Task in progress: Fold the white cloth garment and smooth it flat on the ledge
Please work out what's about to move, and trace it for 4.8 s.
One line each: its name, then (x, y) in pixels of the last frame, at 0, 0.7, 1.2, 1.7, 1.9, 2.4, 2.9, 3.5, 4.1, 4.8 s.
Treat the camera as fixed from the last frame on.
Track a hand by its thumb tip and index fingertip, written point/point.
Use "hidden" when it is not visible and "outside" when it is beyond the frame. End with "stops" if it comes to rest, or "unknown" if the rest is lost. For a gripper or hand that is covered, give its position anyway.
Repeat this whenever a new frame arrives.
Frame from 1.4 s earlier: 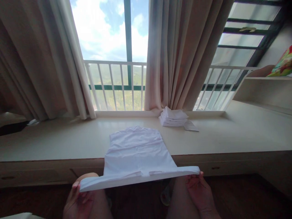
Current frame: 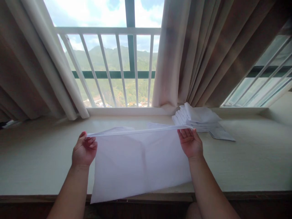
white cloth garment: (141, 161) (140, 163) (143, 167) (144, 163) (144, 162) (143, 163) (141, 163) (143, 164) (143, 164) (141, 162)
left hand: (87, 136)/(84, 134) (112, 137)/(110, 134) (126, 139)/(124, 136) (134, 139)/(134, 139) (134, 135)/(134, 137) (128, 137)/(128, 131) (142, 154)/(141, 142) (149, 162)/(147, 152) stops
right hand: (193, 129)/(190, 130) (164, 133)/(165, 133) (154, 152)/(153, 149) (154, 153)/(152, 150) (154, 154)/(152, 150) (154, 154)/(152, 150) (153, 150)/(152, 148) (147, 133)/(152, 132) (149, 136)/(151, 136) (144, 131)/(143, 131)

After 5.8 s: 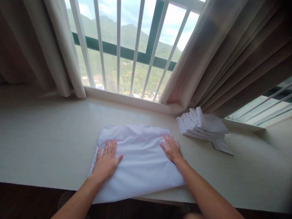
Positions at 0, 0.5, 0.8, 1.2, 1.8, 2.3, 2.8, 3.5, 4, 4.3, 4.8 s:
white cloth garment: (138, 160) (139, 157) (139, 155) (140, 155) (144, 157) (142, 152) (139, 127) (139, 122) (138, 124) (138, 126) (138, 145)
left hand: (120, 155)/(116, 142) (115, 144)/(112, 134) (116, 141)/(113, 133) (127, 166)/(126, 153) (99, 167)/(99, 153) (147, 137)/(146, 130) (141, 115)/(139, 111) (141, 110)/(138, 106) (140, 111)/(138, 107) (139, 113)/(137, 109) unknown
right hand: (161, 144)/(164, 136) (162, 143)/(168, 136) (158, 144)/(164, 136) (155, 168)/(160, 155) (179, 165)/(180, 158) (147, 135)/(147, 128) (144, 117)/(146, 113) (143, 111)/(145, 108) (143, 113)/(145, 110) (142, 115)/(144, 111) unknown

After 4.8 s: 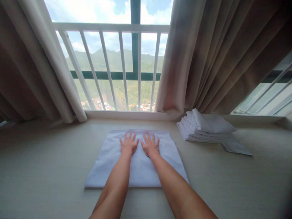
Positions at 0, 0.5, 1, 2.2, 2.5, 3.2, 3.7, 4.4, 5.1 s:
white cloth garment: (140, 159) (141, 193) (143, 198) (143, 163) (143, 159) (142, 152) (152, 179) (159, 204) (161, 207)

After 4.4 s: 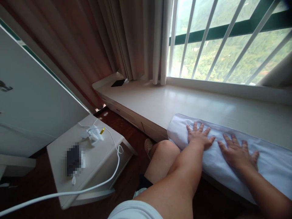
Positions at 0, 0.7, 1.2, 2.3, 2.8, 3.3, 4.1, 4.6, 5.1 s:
white cloth garment: (221, 152) (223, 154) (215, 142) (213, 118) (214, 116) (215, 118) (216, 115) (223, 113) (222, 113)
left hand: (217, 137)/(210, 127) (216, 135)/(210, 126) (217, 125)/(213, 118) (220, 103)/(217, 99) (221, 102)/(218, 98) (222, 101)/(220, 99) (188, 90)/(191, 91) (217, 93)/(207, 95) (234, 100)/(221, 102)

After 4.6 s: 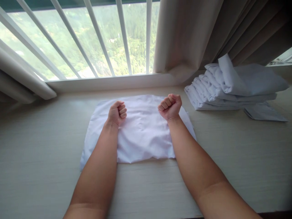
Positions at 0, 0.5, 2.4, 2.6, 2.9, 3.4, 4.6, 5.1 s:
left hand: (123, 103)/(115, 108) (141, 108)/(133, 114) unknown
right hand: (171, 93)/(173, 103) (139, 110)/(149, 114) unknown

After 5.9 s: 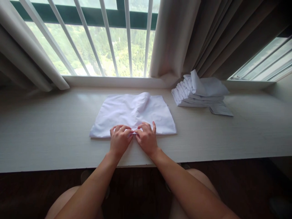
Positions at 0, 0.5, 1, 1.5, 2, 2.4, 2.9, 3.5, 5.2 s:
left hand: (133, 133)/(134, 133) (125, 136)/(126, 135) (118, 138)/(119, 137) (132, 134)/(133, 132) (131, 134)/(134, 132) (124, 138)/(128, 135) (110, 142)/(113, 139) (99, 143)/(100, 139) (96, 143)/(93, 140)
right hand: (136, 134)/(135, 132) (144, 135)/(142, 134) (148, 136)/(145, 135) (136, 137)/(135, 134) (136, 134)/(135, 133) (145, 137)/(142, 135) (158, 137)/(155, 135) (175, 135)/(172, 133) (182, 137)/(178, 134)

